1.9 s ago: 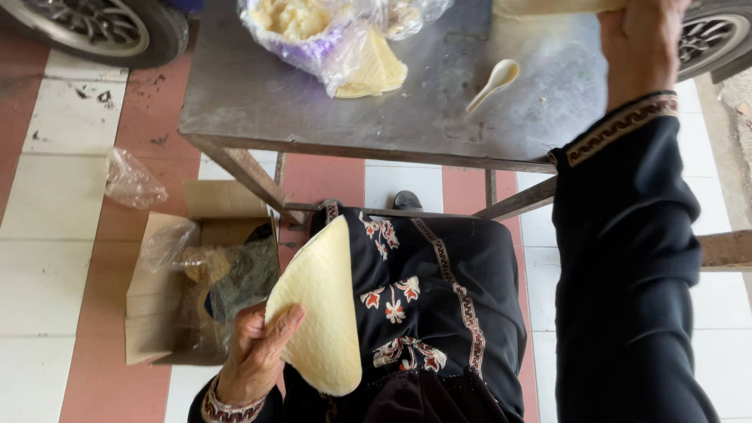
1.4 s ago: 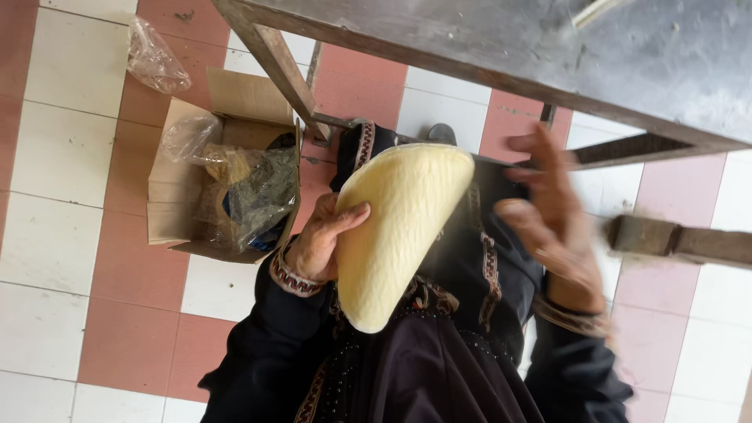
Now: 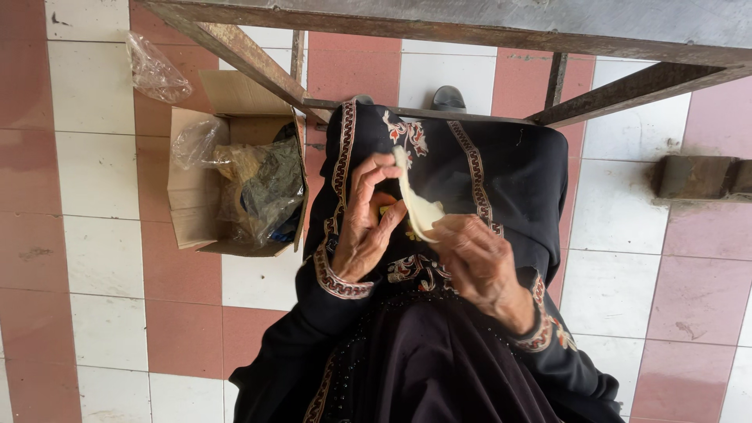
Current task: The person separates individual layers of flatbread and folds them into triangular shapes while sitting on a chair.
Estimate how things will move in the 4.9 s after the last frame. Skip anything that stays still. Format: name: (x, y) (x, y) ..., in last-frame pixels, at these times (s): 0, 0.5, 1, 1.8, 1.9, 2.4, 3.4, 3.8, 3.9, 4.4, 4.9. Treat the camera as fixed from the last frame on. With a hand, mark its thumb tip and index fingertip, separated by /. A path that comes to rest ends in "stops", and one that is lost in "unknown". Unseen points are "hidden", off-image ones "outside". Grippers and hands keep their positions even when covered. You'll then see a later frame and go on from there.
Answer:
stack of thin flatbreads: (417, 206) (460, 239) (436, 217) (442, 211) (449, 195) (456, 194) (359, 177) (339, 168) stops
left hand: (408, 203)/(402, 180) (430, 231)/(437, 223) (435, 221)/(439, 214) (428, 211)/(429, 204) (427, 209)/(428, 201) (372, 190)/(372, 190) (328, 195)/(292, 169) (363, 197)/(356, 188) (364, 196)/(361, 189) (385, 211)/(383, 200) (386, 213)/(387, 204)
right hand: (436, 244)/(432, 233) (505, 188)/(504, 171) (455, 238)/(447, 216) (468, 226)/(459, 221) (483, 218)/(472, 208) (543, 212)/(520, 220) (357, 212)/(348, 197) (371, 221)/(365, 188) (381, 221)/(370, 189) (393, 214)/(392, 182) (396, 219)/(396, 196)

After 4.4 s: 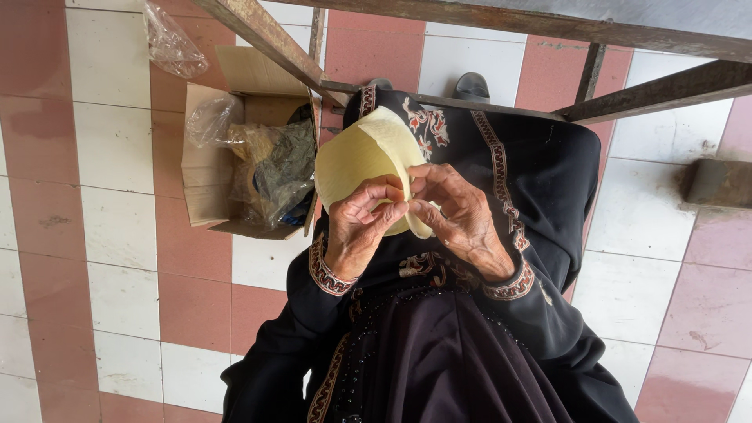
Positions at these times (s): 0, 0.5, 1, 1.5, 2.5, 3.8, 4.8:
thin flatbread layer: (407, 188) (412, 186) (416, 192) (423, 182) (422, 212) (428, 211) (431, 190)
left hand: (402, 207)/(401, 195) (404, 209)/(405, 200) (408, 205)/(413, 198) (426, 210)/(413, 194) (422, 207)/(414, 195) (430, 217)/(426, 202) (431, 214)/(432, 203)
right hand: (411, 210)/(412, 177) (413, 216)/(414, 192) (418, 222)/(418, 193) (434, 204)/(423, 195) (436, 215)/(428, 190) (452, 208)/(437, 204) (445, 215)/(440, 210)

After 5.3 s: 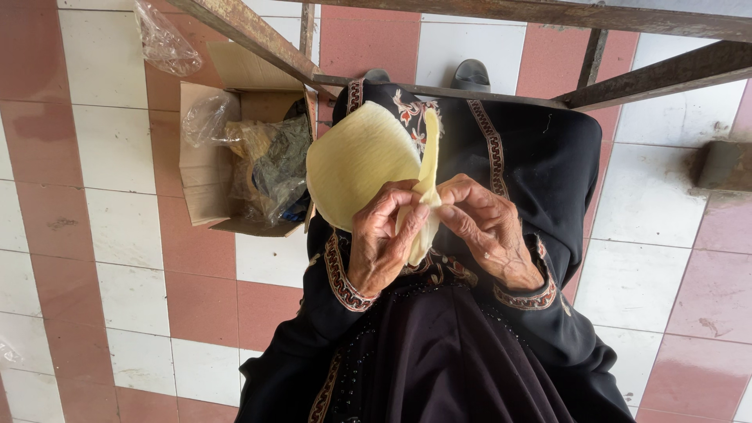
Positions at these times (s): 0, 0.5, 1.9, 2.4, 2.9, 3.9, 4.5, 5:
thin flatbread layer: (427, 194) (427, 198) (445, 175) (453, 180) (442, 192) (450, 206) (471, 227) (451, 230)
left hand: (424, 209)/(425, 205) (427, 216)/(423, 209) (423, 211)/(425, 192) (378, 185)/(388, 181) (428, 210)/(425, 176) (428, 225)/(425, 204) (449, 211)/(446, 192) (421, 196)/(432, 193)
right hand: (445, 212)/(437, 208) (446, 219)/(439, 203) (446, 207)/(448, 167) (499, 184)/(488, 167) (474, 198)/(465, 175) (460, 210)/(451, 198) (528, 192)/(516, 178) (495, 210)/(491, 199)

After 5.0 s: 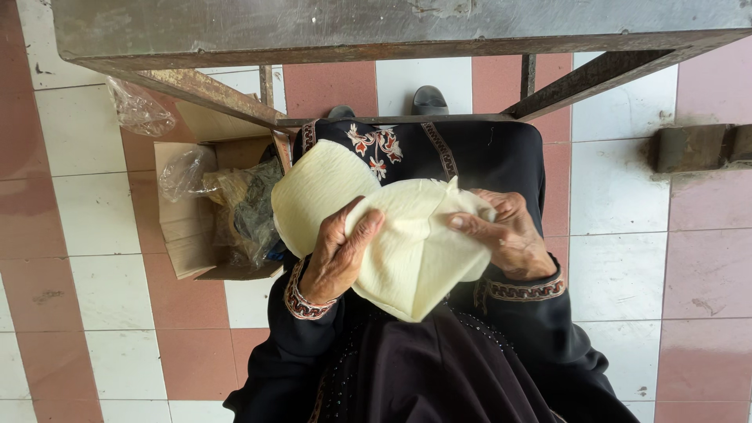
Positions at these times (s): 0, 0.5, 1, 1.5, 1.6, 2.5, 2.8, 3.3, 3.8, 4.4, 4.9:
thin flatbread layer: (414, 244) (411, 233) (359, 223) (310, 220) (311, 217) (332, 217) (354, 207) (403, 228) (363, 214) (235, 219) (284, 226)
thin flatbread layer: hidden hidden hidden hidden hidden hidden hidden hidden (442, 199) (491, 191) outside
left hand: (378, 217)/(391, 213) (370, 230)/(385, 218) (309, 246)/(316, 221) (277, 249)/(270, 221) (289, 250)/(264, 219) (320, 225)/(313, 197) (360, 211)/(341, 198) (391, 210)/(386, 200) (322, 192)/(329, 194) (156, 223)/(177, 181) (222, 210)/(237, 183)
right hand: (451, 220)/(448, 211) (457, 234)/(450, 207) (458, 184)/(458, 157) outside outside (349, 172)/(366, 157) (394, 187)/(416, 182) (417, 212)/(414, 204) (458, 190)/(442, 191) (550, 184)/(538, 184) outside

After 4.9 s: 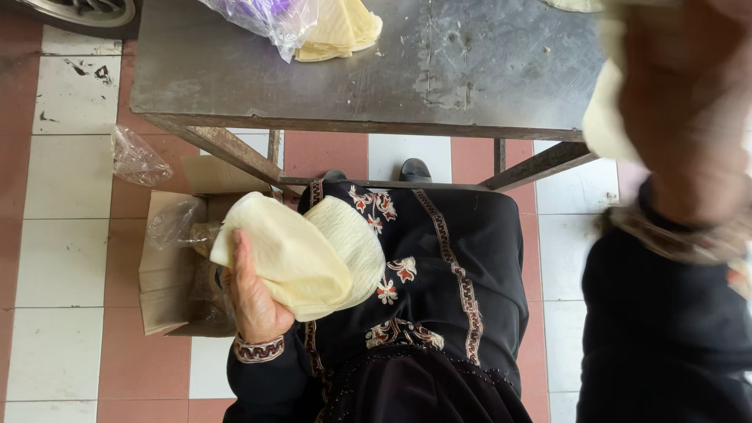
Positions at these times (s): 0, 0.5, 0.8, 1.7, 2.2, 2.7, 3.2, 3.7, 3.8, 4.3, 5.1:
thin flatbread layer: (288, 258) (293, 261) (315, 258) (313, 269) (334, 247) (352, 217) (393, 260) (399, 258) (407, 254) (399, 271) (391, 262)
thin flatbread layer: (611, 106) (465, 63) (456, 65) (466, 64) (466, 107) stops
left hand: (236, 239)/(247, 217) (255, 239)/(261, 218) (289, 242)/(289, 221) (281, 239)/(292, 219) (292, 215)/(325, 201) (329, 222)/(342, 190) (376, 247)/(380, 250) (369, 253)/(370, 248) (386, 258)/(378, 239) (392, 253)/(397, 248) (386, 243)/(388, 239)
right hand: (621, 24)/(619, 3) (425, 118)/(434, 100) (449, 47)/(427, 14) (403, 100)/(405, 98) (355, 250)/(349, 210) (378, 265)/(381, 255) (427, 243)/(422, 233) (437, 241)/(429, 238) (426, 257)/(415, 243) (418, 257)/(423, 253) (438, 247)/(430, 242)

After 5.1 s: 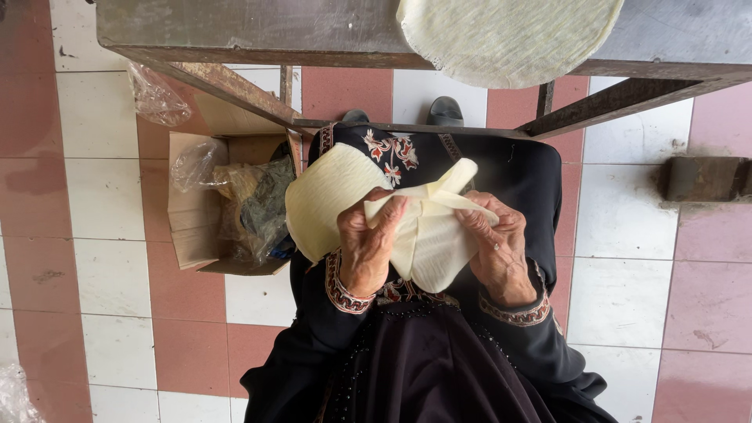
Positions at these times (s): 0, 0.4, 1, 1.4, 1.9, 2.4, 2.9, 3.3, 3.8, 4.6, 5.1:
thin flatbread layer: (409, 226) (407, 229) (380, 216) (351, 202) (258, 220) (294, 221) (304, 206) (379, 206) (439, 217) (491, 197) (439, 205)
thin flatbread layer: hidden hidden (469, 229) (481, 209) outside outside (505, 3) stops
left hand: (404, 204)/(408, 200) (394, 201)/(396, 196) (335, 189)/(351, 190) (281, 184)/(295, 171) (215, 211)/(228, 190) (258, 206)/(271, 190) (288, 206)/(293, 183) (344, 213)/(344, 185) (379, 212)/(381, 197) (428, 256)/(457, 181) (409, 202)/(429, 175)
right hand: (464, 211)/(455, 205) (463, 206)/(452, 205) (521, 185)/(502, 189) (557, 182)/(528, 173) outside (411, 20)/outside (463, 89)/(474, 36) (422, 205)/(414, 160) (503, 197)/(508, 198) (471, 250)/(456, 223) (470, 245)/(467, 236)

